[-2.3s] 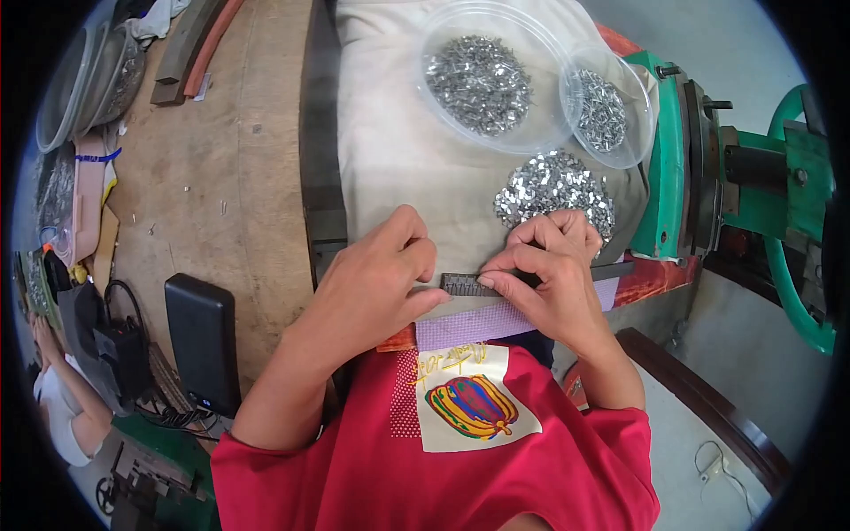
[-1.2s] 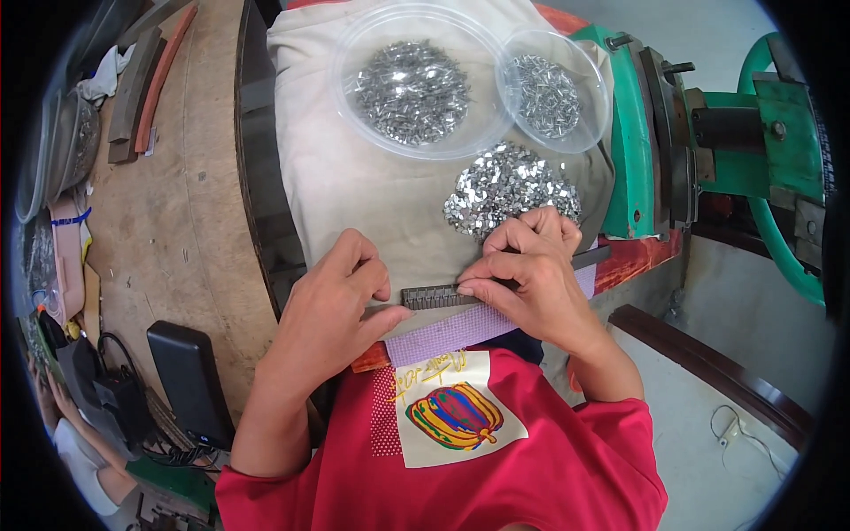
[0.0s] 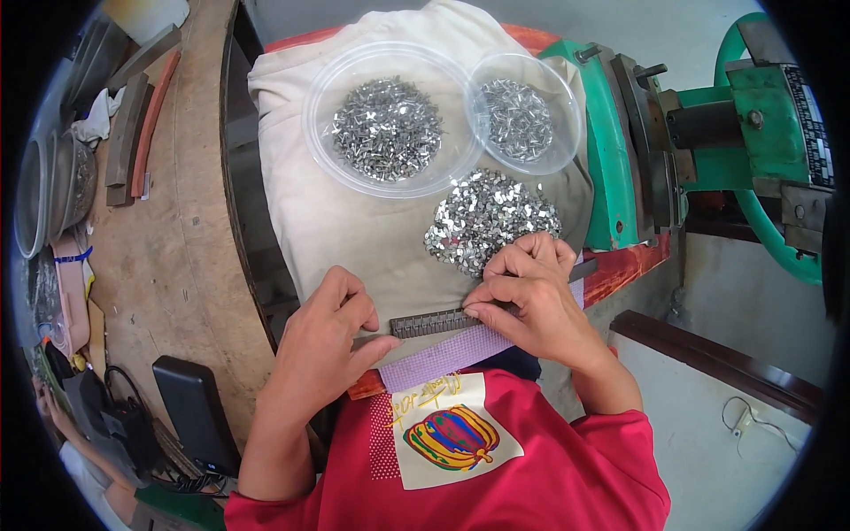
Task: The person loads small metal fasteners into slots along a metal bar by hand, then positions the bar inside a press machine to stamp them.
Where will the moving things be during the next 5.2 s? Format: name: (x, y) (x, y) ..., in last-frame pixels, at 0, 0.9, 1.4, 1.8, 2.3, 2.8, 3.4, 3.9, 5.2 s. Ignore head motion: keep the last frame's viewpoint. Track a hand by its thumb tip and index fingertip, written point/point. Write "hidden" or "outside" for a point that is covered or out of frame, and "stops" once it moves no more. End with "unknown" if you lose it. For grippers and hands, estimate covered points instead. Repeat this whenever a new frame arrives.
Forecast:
right hand: (476, 316)/(475, 303) (461, 319)/(462, 308) (485, 311)/(486, 300) (477, 317)/(482, 306) (536, 279)/(539, 267) (523, 147)/(525, 136) (511, 138)/(519, 137) (525, 131)/(528, 121) (485, 308)/(490, 301)

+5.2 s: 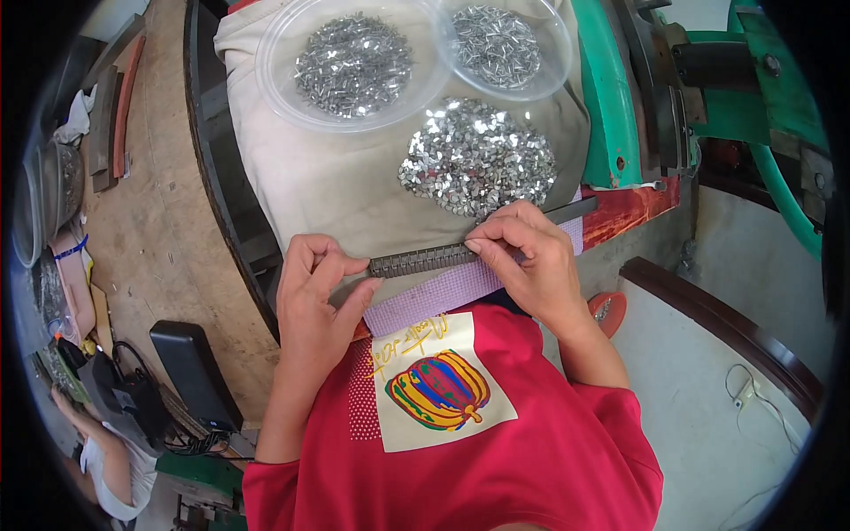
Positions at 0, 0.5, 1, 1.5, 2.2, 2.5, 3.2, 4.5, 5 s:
slotted dark metal bar: (422, 260) (423, 262) (423, 263) (424, 263) (423, 262) (421, 261) (414, 268) (432, 274) (448, 264)
smooth flat metal cover strip: (570, 211) (570, 211) (570, 211) (564, 214) (562, 228) (562, 246) (410, 263) (426, 272) (449, 260)
left hand: (366, 290)/(354, 269) (372, 292)/(362, 274) (376, 295)/(365, 278) (370, 291)/(362, 274) (374, 292)/(363, 276) (371, 289)/(358, 272) (360, 271)/(349, 279) (388, 289)/(381, 271) (395, 284)/(394, 260)
right hand: (474, 246)/(478, 238) (482, 252)/(479, 238) (541, 242)/(544, 233) (561, 236)/(578, 206) (564, 243)/(574, 222) (561, 260)/(572, 240) (448, 273)/(447, 248) (479, 274)/(482, 254) (486, 268)/(491, 249)

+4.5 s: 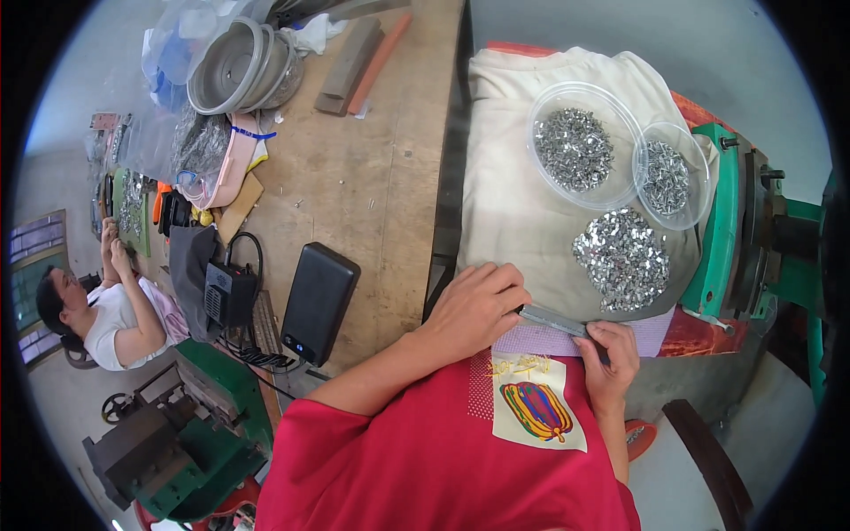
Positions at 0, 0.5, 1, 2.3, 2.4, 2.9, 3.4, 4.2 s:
slotted dark metal bar: (554, 323) (566, 318) (724, 332) (725, 338) (727, 332) (738, 293) (738, 298) (740, 304)
smooth flat metal cover strip: (554, 319) (574, 316) (731, 333) (730, 339) (732, 333) (745, 296) (741, 298) (743, 304)
left hand: (517, 319)/(520, 303) (526, 317)/(535, 300) (705, 298)/(725, 292) (731, 318)/(728, 308) (732, 312)/(731, 303) (719, 294)/(749, 282) (722, 299)/(743, 280) (729, 303)/(752, 285)
right hand: (579, 341)/(591, 325) (588, 338)/(600, 324) (716, 354)/(733, 351) (717, 355)/(730, 352) (718, 349)/(732, 346) (721, 318)/(737, 317) (747, 291)/(748, 278) (755, 287)/(744, 276)

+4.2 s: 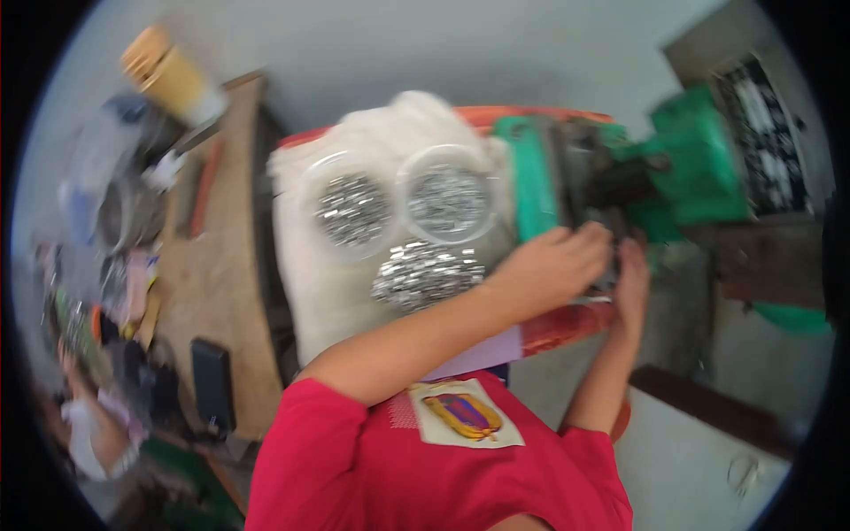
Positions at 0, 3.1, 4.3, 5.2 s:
slotted dark metal bar: (608, 268) (588, 229) (576, 258) (592, 259)
smooth flat metal cover strip: (610, 267) (590, 228) (579, 258) (595, 257)
left hand: (580, 276)/(602, 247) (582, 236)/(583, 166) (558, 294)/(568, 217) (568, 293)/(587, 215)
right hand: (626, 242)/(612, 237) (810, 306)/(816, 305) (690, 287)/(698, 289) (589, 297)/(602, 298)

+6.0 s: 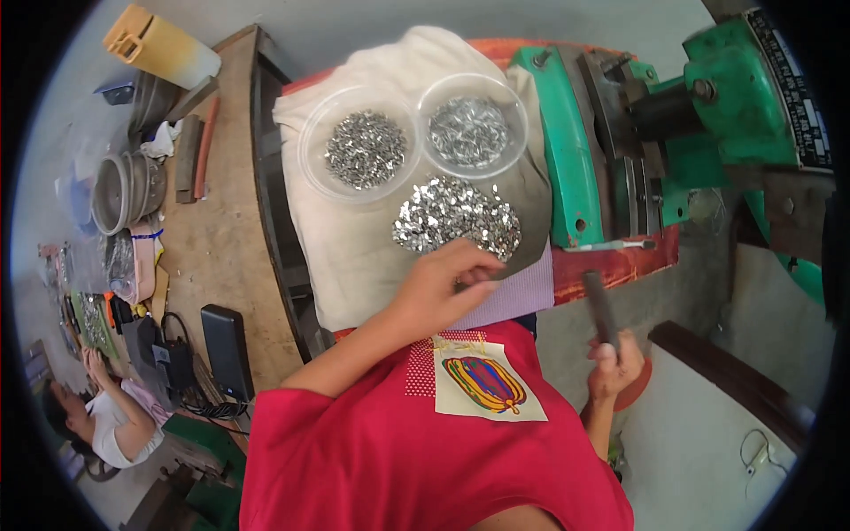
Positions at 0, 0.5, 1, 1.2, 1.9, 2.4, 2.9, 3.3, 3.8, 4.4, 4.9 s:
slotted dark metal bar: (602, 315) (440, 307) (443, 297) (444, 298) (440, 297) (438, 293) (417, 298) (396, 290) (360, 176) (359, 143) (411, 302)
smooth flat metal cover strip: (602, 311) (442, 303) (446, 295) (448, 295) (502, 295) hidden hidden hidden hidden hidden hidden
left hand: (488, 289)/(495, 269) (381, 306)/(379, 283) (406, 309)/(403, 287) (407, 309)/(403, 289) (410, 314)/(405, 289) (409, 316)/(403, 284) (402, 291)/(406, 280) (402, 268)/(433, 286) (348, 192)/(387, 179) (340, 178)/(352, 151) (398, 299)/(422, 305)
right hand: (602, 340)/(599, 341) (464, 321)/(486, 327) (475, 302)/(494, 316) (478, 307)/(500, 315) (506, 307)/(510, 290) (463, 310)/(467, 284) (449, 311)/(441, 289) (434, 297)/(413, 271) (408, 216)/(372, 175) (469, 237)/(461, 216) (449, 312)/(436, 289)

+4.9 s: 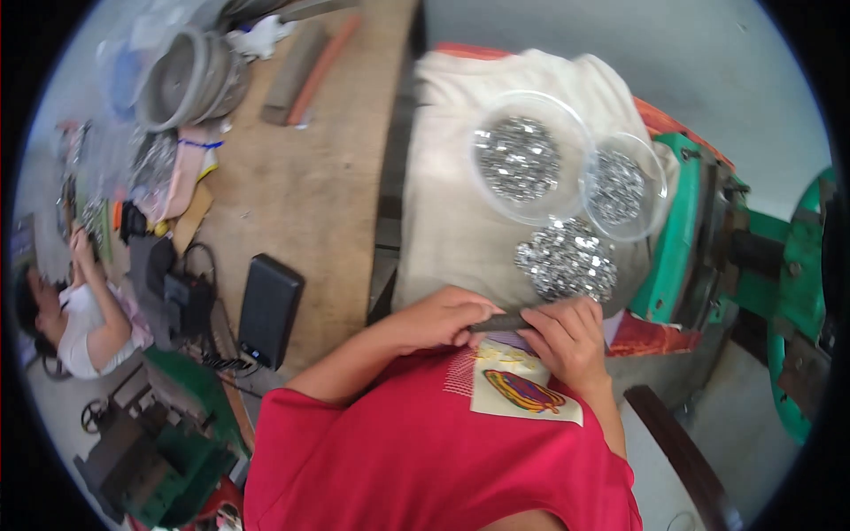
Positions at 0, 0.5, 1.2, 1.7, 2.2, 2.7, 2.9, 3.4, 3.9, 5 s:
left hand: (485, 311)/(500, 322) (312, 240)/(309, 235) (283, 220)/(274, 220) (296, 222)/(293, 220) (524, 313)/(524, 304) (466, 275)/(460, 267) (294, 234)/(286, 230) (284, 235)/(280, 229) (377, 256)/(376, 247) (504, 260)/(503, 248)
right hand: (525, 336)/(529, 316) (528, 343)/(532, 325) (525, 345)/(532, 327) (529, 347)/(537, 328) (548, 323)/(554, 312) (550, 311)/(555, 301) (545, 310)/(548, 300) (542, 313)/(545, 306) (541, 317)/(545, 307) (556, 309)/(564, 303)

